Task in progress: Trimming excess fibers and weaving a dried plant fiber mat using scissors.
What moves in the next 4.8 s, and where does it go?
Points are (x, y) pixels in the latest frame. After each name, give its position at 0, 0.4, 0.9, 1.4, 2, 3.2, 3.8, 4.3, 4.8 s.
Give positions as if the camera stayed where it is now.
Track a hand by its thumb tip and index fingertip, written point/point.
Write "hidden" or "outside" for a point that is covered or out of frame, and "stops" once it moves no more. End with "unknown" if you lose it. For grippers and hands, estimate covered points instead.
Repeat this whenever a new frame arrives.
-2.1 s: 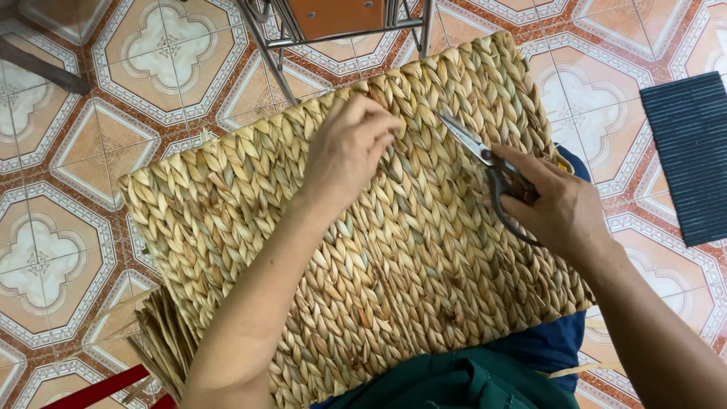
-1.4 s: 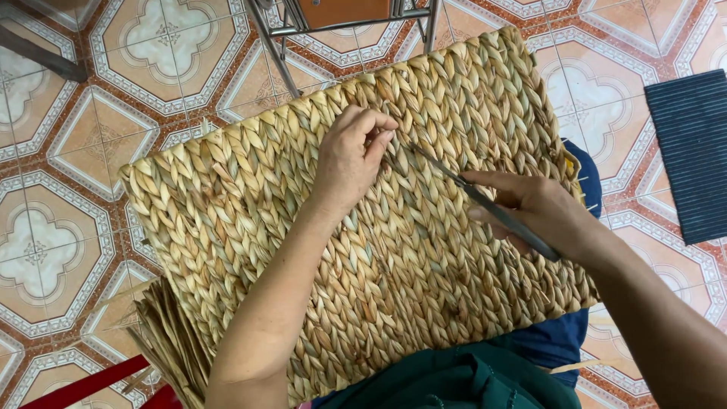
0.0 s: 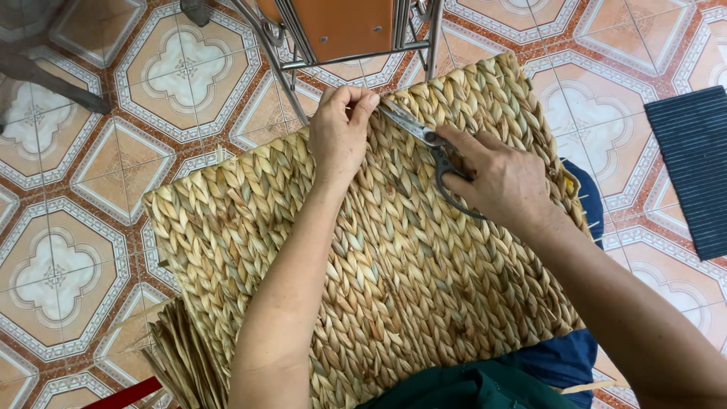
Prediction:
metal scissors with dark handles: (434, 140) (424, 140) (548, 163) (538, 231) (535, 222) (461, 220) (457, 219) (463, 208) (451, 201)
left hand: (377, 98)/(370, 105) (380, 98)/(374, 105) (356, 90)/(351, 72) (479, 188)/(471, 182) (428, 138)/(426, 143) (396, 185)/(389, 174) (399, 164)/(396, 164) (396, 192)/(393, 177) (391, 173)/(382, 171)
right hand: (447, 176)/(444, 130) (436, 178)/(433, 128) (543, 204)/(558, 158) (553, 271)/(550, 221) (540, 260)/(542, 218) (482, 260)/(468, 208) (477, 259)/(465, 209) (481, 244)/(472, 198) (468, 241)/(459, 190)

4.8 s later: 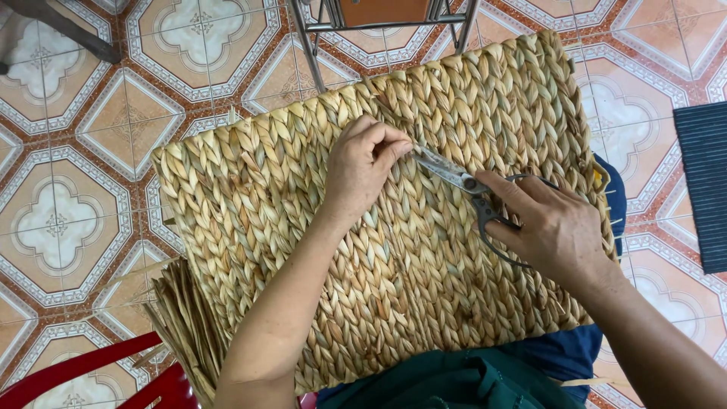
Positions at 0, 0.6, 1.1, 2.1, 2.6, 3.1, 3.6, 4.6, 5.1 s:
metal scissors with dark handles: (471, 185) (458, 180) (451, 187) (499, 190) (528, 213) (521, 293) (505, 289) (525, 308) (554, 314)
left hand: (413, 150)/(404, 147) (404, 129)/(399, 128) (387, 155)/(383, 145) (386, 98)/(374, 93) (366, 124)/(353, 114) (458, 258)/(457, 238) (455, 241)/(446, 237) (480, 270)/(474, 268) (483, 268)/(484, 260)
right hand: (483, 229)/(482, 175) (473, 225)/(470, 174) (470, 223)/(462, 174) (495, 226)/(508, 179) (526, 258)/(541, 205) (546, 331)/(530, 279) (529, 328)/(515, 279) (542, 349)/(535, 298) (566, 350)/(562, 302)

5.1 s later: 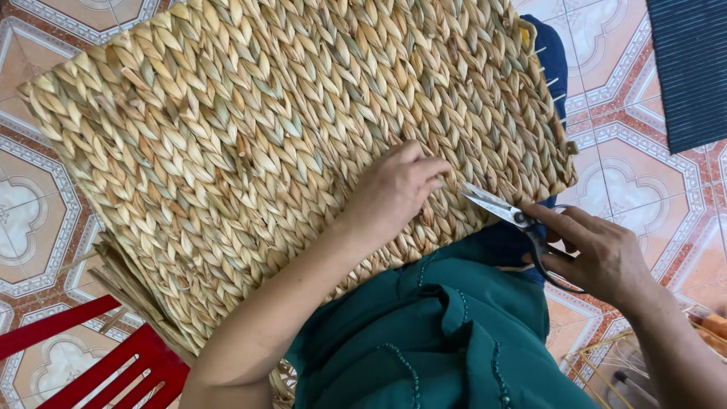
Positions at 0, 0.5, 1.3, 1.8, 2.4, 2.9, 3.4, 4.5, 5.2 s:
metal scissors with dark handles: (521, 218) (516, 220) (515, 223) (514, 222) (515, 224) (503, 205) (499, 207) (480, 237) (515, 249)
left hand: (440, 180)/(441, 172) (445, 184)/(453, 175) (442, 197)/(442, 177) (451, 185)/(449, 179) (450, 186)/(442, 184) (449, 166)/(445, 165) (431, 147)/(431, 148) (431, 214)/(423, 208) (452, 235)/(443, 226)
right hand: (536, 253)/(528, 203) (535, 254)/(525, 208) (535, 257)/(525, 209) (534, 257)/(523, 208) (533, 258)/(524, 210) (513, 243)/(513, 191) (512, 248)/(511, 197) (501, 275)/(481, 221) (533, 280)/(519, 236)

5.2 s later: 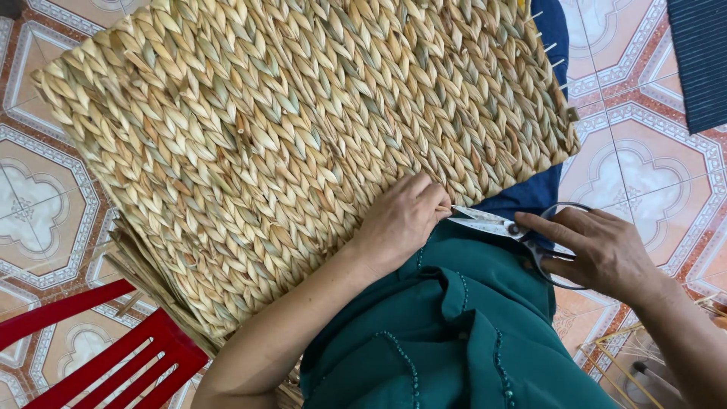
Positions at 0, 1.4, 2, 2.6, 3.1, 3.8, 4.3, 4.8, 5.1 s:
metal scissors with dark handles: (515, 229) (476, 190) (455, 195) (429, 182) (413, 187) (449, 179) (431, 187) (434, 156) (423, 156)
left hand: (450, 217)/(440, 208) (390, 179)/(389, 170) (395, 184)/(384, 182) (343, 170)/(329, 159) (342, 173)/(332, 171) (366, 184)/(357, 178) (351, 173)/(342, 176) (373, 135)/(361, 133) (378, 138)/(361, 136)
right hand: (534, 261)/(518, 216) (499, 224)/(480, 176) (487, 230)/(458, 180) (455, 217)/(432, 166) (445, 216)/(414, 169) (473, 218)/(452, 167) (458, 227)/(431, 172) (461, 193)/(438, 142) (456, 192)/(429, 140)

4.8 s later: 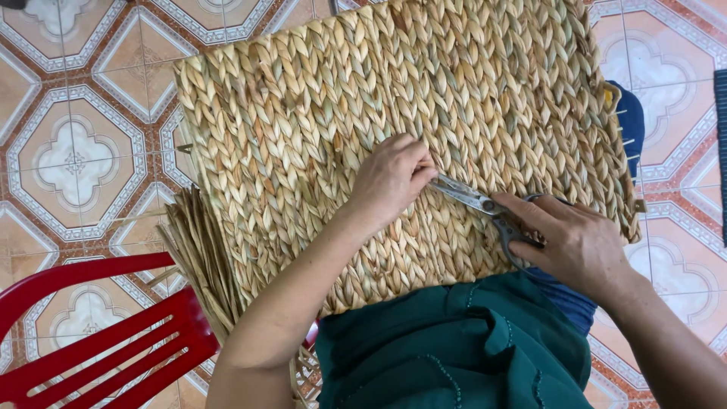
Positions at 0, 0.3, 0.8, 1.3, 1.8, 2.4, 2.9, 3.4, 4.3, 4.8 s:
metal scissors with dark handles: (490, 207) (479, 204) (484, 136) (429, 106) (425, 95) (384, 68) (379, 73) (370, 74) (690, 62) (688, 110)
woven plant fiber mat: (409, 145) (409, 145) (409, 145) (409, 145) (409, 145) (409, 145) (409, 145) (409, 145) (449, 159) (484, 157)
left hand: (434, 174)/(424, 170) (440, 179)/(424, 173) (376, 101)/(364, 89) (377, 87)/(367, 90) (284, 47)/(280, 40) (325, 49)/(313, 56) (322, 45)/(311, 51) (319, 49)/(310, 55) (208, 70)/(207, 52) (274, 69)/(259, 50)
right hand: (508, 247)/(498, 196) (503, 245)/(489, 192) (500, 175)/(494, 123) (449, 143)/(437, 92) (445, 133)/(432, 79) (407, 106)/(390, 53) (402, 113)/(386, 63) (393, 111)/(376, 60) (663, 110)/(687, 88) (610, 113)/(627, 75)

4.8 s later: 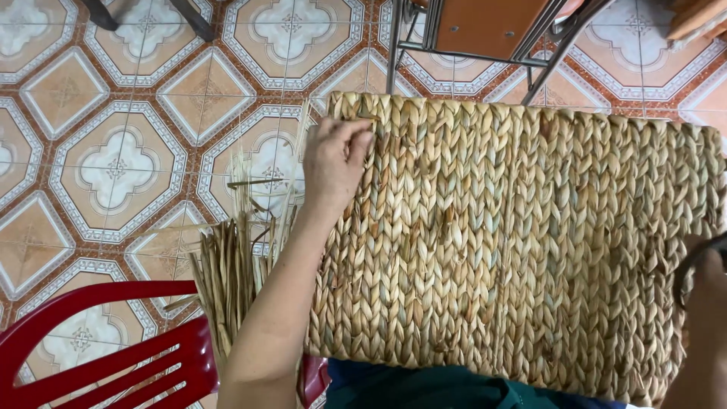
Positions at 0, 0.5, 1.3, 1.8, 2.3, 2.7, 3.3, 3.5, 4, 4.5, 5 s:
metal scissors with dark handles: (704, 252) (428, 182) (431, 178) (465, 171) (444, 195) (435, 190) (472, 169) (450, 162) (470, 161) (467, 175) (482, 171)
left hand: (362, 132)/(354, 114) (383, 148)/(376, 149) (351, 114)/(340, 117) (391, 141)/(383, 123) (401, 156)/(393, 155) (400, 152)/(393, 149) (408, 131)/(401, 131) (409, 129)/(403, 131) (400, 115)/(397, 116) (426, 130)/(418, 137) (390, 117)/(389, 111)
right hand: (637, 237)/(654, 211) (448, 214)/(443, 176) (450, 206)/(446, 169) (473, 203)/(479, 167) (461, 225)/(461, 188) (450, 224)/(449, 184) (486, 196)/(487, 160) (469, 191)/(465, 154) (477, 195)/(478, 160) (480, 203)/(482, 166) (488, 201)/(491, 169)

